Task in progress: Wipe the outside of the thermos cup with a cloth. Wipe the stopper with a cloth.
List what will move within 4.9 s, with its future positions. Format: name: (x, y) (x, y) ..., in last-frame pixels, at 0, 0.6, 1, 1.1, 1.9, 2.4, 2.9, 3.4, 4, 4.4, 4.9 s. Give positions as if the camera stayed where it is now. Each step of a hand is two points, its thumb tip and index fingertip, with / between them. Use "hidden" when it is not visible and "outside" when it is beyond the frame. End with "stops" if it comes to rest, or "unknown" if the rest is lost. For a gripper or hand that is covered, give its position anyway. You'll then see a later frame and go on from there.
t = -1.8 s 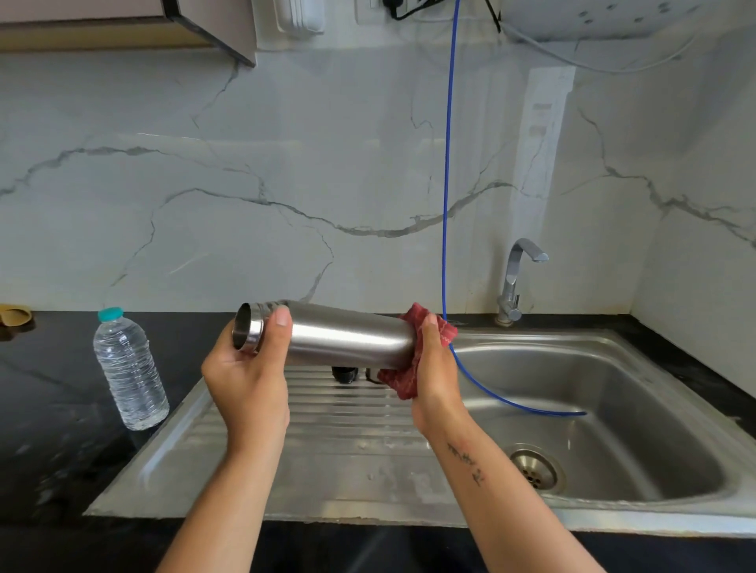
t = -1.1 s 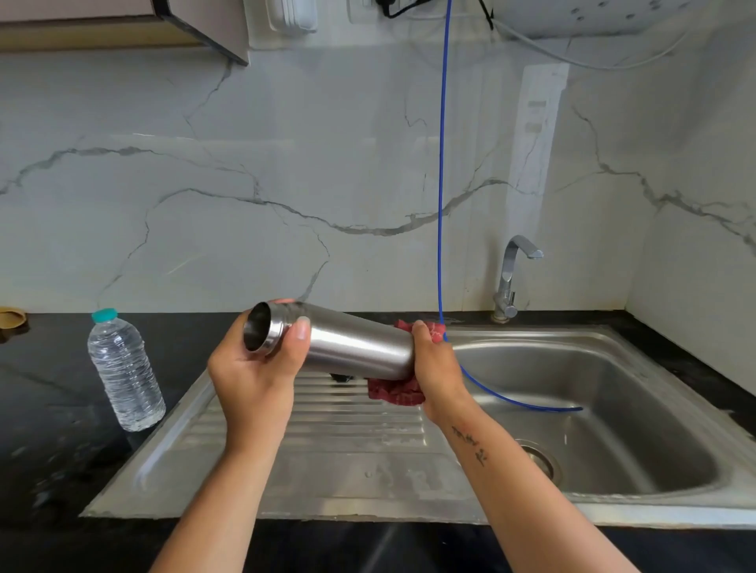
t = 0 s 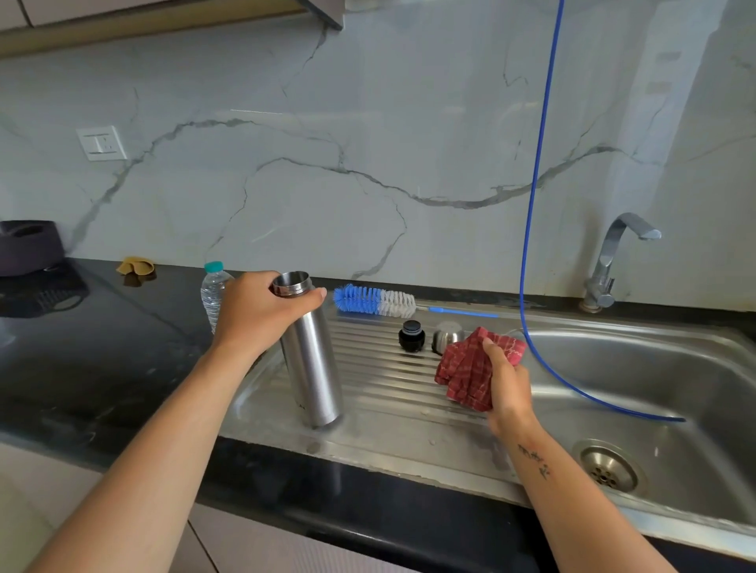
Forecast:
red checked cloth: (475, 367) (477, 368) (483, 365) (485, 365) (491, 354) (496, 325) (501, 334) (505, 334) (499, 348) (493, 350) (498, 345)
black thermos stopper: (411, 337) (411, 337) (411, 337) (411, 337) (433, 326) (469, 329) (470, 325) (471, 326) (468, 324) (466, 324) (475, 331)
left hand: (322, 292)/(299, 306) (337, 307)/(312, 309) (377, 270)/(354, 249) (422, 296)/(407, 280) (433, 308)/(427, 322) (486, 330)/(488, 316) (489, 338)/(478, 318) (484, 340)/(467, 318) (472, 329)/(465, 312) (480, 342)/(461, 314) (485, 356)/(469, 323)
right hand: (485, 340)/(479, 345) (486, 342)/(480, 346) (492, 342)/(487, 346) (494, 343)/(486, 346) (502, 329)/(484, 338) (491, 319)/(477, 303) (493, 326)/(478, 316) (501, 326)/(483, 337) (511, 327)/(485, 332) (496, 331)/(474, 351) (500, 332)/(478, 345)

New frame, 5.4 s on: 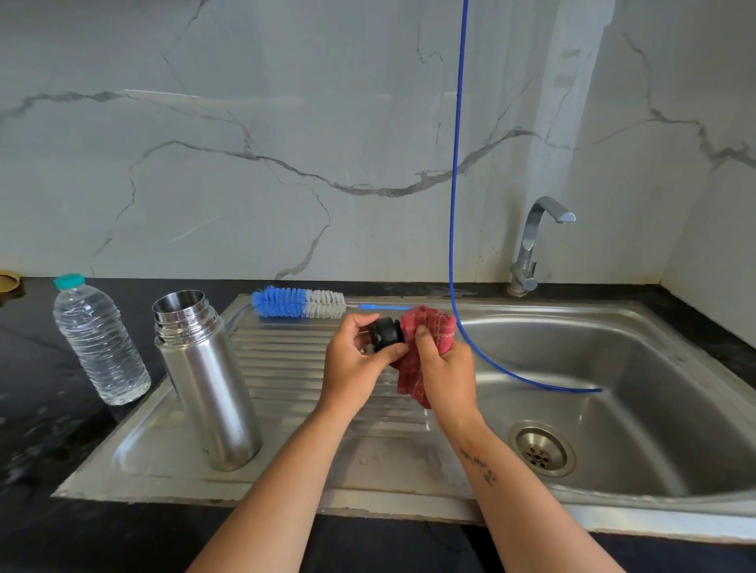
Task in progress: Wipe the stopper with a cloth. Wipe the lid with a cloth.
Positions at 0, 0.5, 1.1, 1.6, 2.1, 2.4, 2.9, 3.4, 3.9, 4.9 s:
red checked cloth: (423, 347) (430, 359) (463, 371) (457, 365) (474, 360) (468, 371) (443, 340) (474, 342) (434, 338) (440, 359)
black thermos stopper: (385, 334) (309, 407) (308, 441) (306, 443) stops
steel thermos lid: (380, 340) (380, 340) (380, 340) (383, 338) (437, 324) (452, 348) (420, 356) (440, 339) (414, 349) (412, 343)
left hand: (407, 351)/(381, 323) (340, 430)/(318, 396) (346, 452)/(313, 401) (400, 358)/(371, 331) (449, 361)/(432, 319) (469, 380)/(439, 337) (436, 363)/(414, 349) (445, 349)/(436, 339) (435, 357)/(414, 339) (432, 346)/(421, 345)
right hand: (425, 328)/(414, 358) (441, 338)/(428, 340) (481, 348)/(468, 350) (471, 344)/(461, 345) (495, 336)/(469, 336) (501, 334)/(457, 332) (434, 344)/(419, 323) (480, 331)/(450, 319) (440, 338)/(413, 328) (461, 331)/(434, 325)

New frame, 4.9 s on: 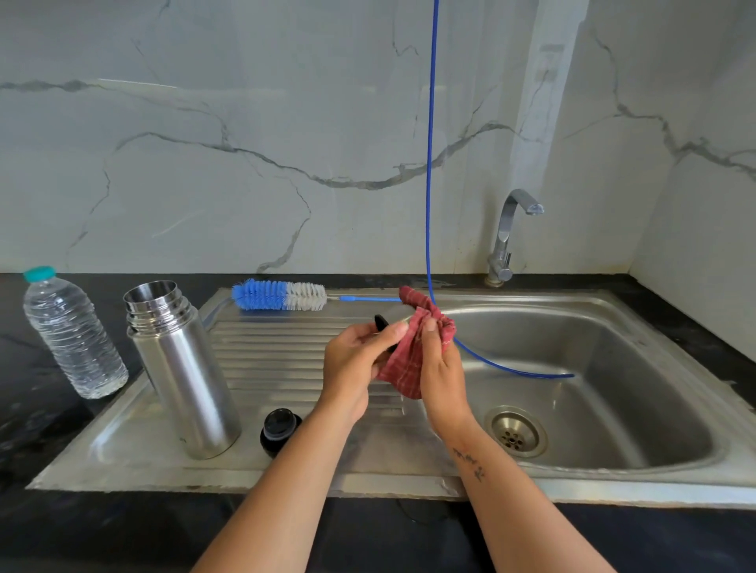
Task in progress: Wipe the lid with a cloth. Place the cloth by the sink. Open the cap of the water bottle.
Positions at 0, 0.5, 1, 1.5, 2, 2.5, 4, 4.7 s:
red checked cloth: (413, 345) (410, 348) (420, 350) (415, 353) (518, 391) outside hidden hidden
steel thermos lid: (385, 330) (373, 332) (346, 327) (345, 335) (338, 335) stops
left hand: (406, 333)/(396, 332) (400, 344)/(375, 327) (357, 336)/(338, 322) (366, 332)/(338, 308) (488, 380)/(483, 376) (589, 511)/(564, 478) (183, 375)/(195, 368) (90, 297)/(54, 298)
right hand: (433, 318)/(407, 313) (424, 319)/(397, 320) (440, 321)/(417, 323) (418, 335)/(416, 331) (533, 367)/(527, 362) outside (357, 367)/(350, 376) (315, 351)/(308, 354)

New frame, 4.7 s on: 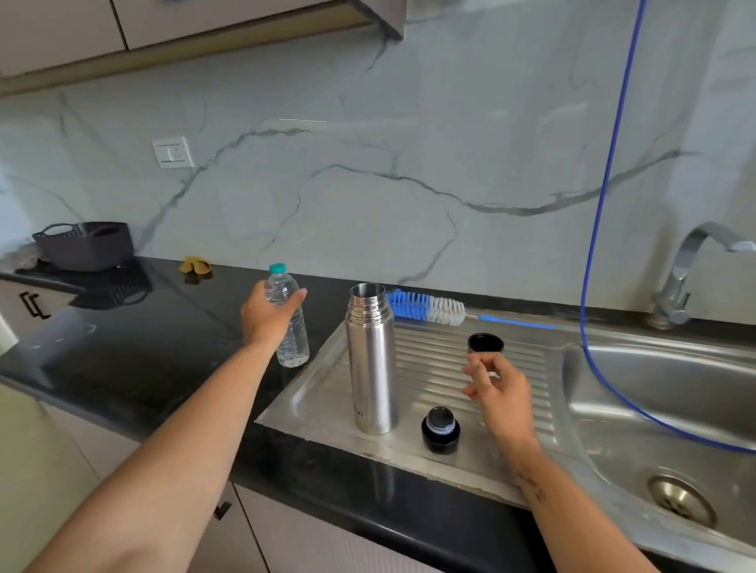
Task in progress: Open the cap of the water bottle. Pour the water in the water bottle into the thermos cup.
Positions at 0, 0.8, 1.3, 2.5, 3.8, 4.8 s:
clear plastic water bottle: (286, 319) (380, 385) (512, 359) (521, 365) (501, 373) (504, 372)
teal bottle cap: (278, 268) (378, 287) (524, 283) (539, 302) (285, 368) (287, 373)
left hand: (304, 290)/(280, 287) (426, 349)/(393, 313) (575, 333)/(531, 310) (534, 303)/(555, 284) (288, 371)/(283, 360) (399, 375)/(376, 330)
right hand: (475, 361)/(468, 363) (503, 369)/(498, 367) (492, 392)/(500, 359) (494, 391)/(511, 355) (476, 407)/(494, 370) (479, 402)/(499, 364)

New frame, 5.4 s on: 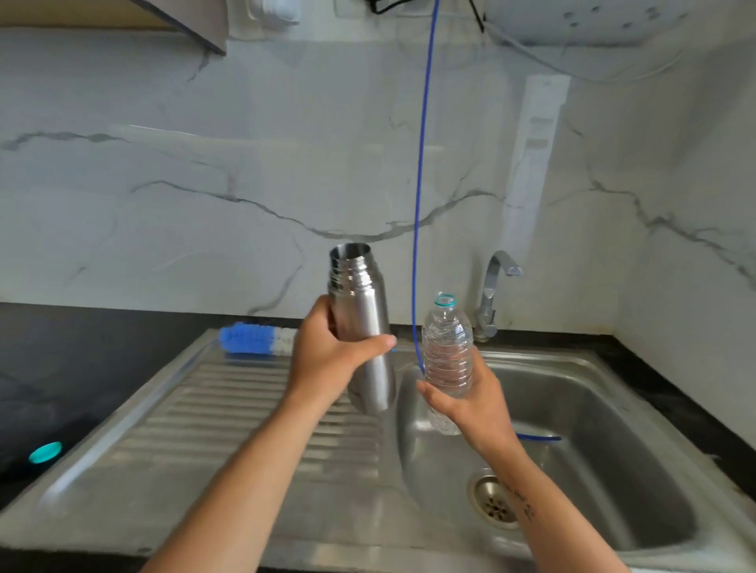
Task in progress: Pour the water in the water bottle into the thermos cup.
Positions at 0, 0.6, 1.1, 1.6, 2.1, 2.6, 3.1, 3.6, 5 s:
steel thermos cup: (361, 327) (477, 393) (460, 399) (455, 406) (454, 411) (455, 412) (456, 412) stops
clear plastic water bottle: (448, 363) (546, 372) (516, 377) (516, 380) (519, 379) (522, 378) (525, 378) (528, 377) (535, 372)
left hand: (393, 343)/(358, 313) (491, 417)/(464, 385) (481, 424)/(452, 390) (475, 427)/(449, 397) (475, 432)/(448, 401) (474, 434)/(448, 405) (476, 435)/(450, 404) (477, 437)/(450, 404) (484, 439)/(457, 403)
right hand: (419, 391)/(436, 357) (528, 398)/(544, 371) (520, 410)/(522, 366) (530, 406)/(524, 360) (535, 406)/(530, 357) (536, 402)/(537, 359) (539, 398)/(539, 355) (553, 402)/(543, 358) (556, 390)/(550, 348)

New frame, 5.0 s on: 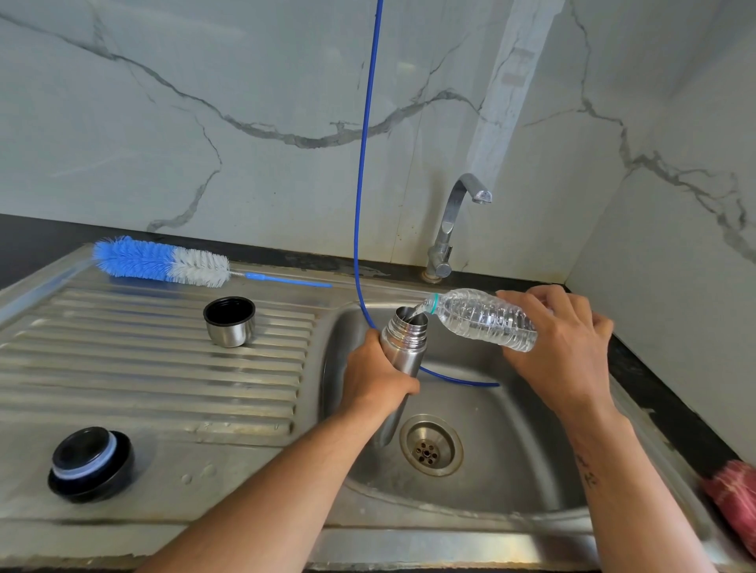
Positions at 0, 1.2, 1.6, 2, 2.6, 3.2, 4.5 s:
clear plastic water bottle: (488, 319) (492, 316) (494, 314) (497, 312) (500, 311) (503, 309) (507, 308)
right hand: (508, 340)/(510, 292) (511, 331)/(519, 290) (514, 328)/(521, 289) (519, 329)/(524, 288) (530, 331)/(527, 287) (536, 331)/(531, 286) (545, 334)/(533, 283)

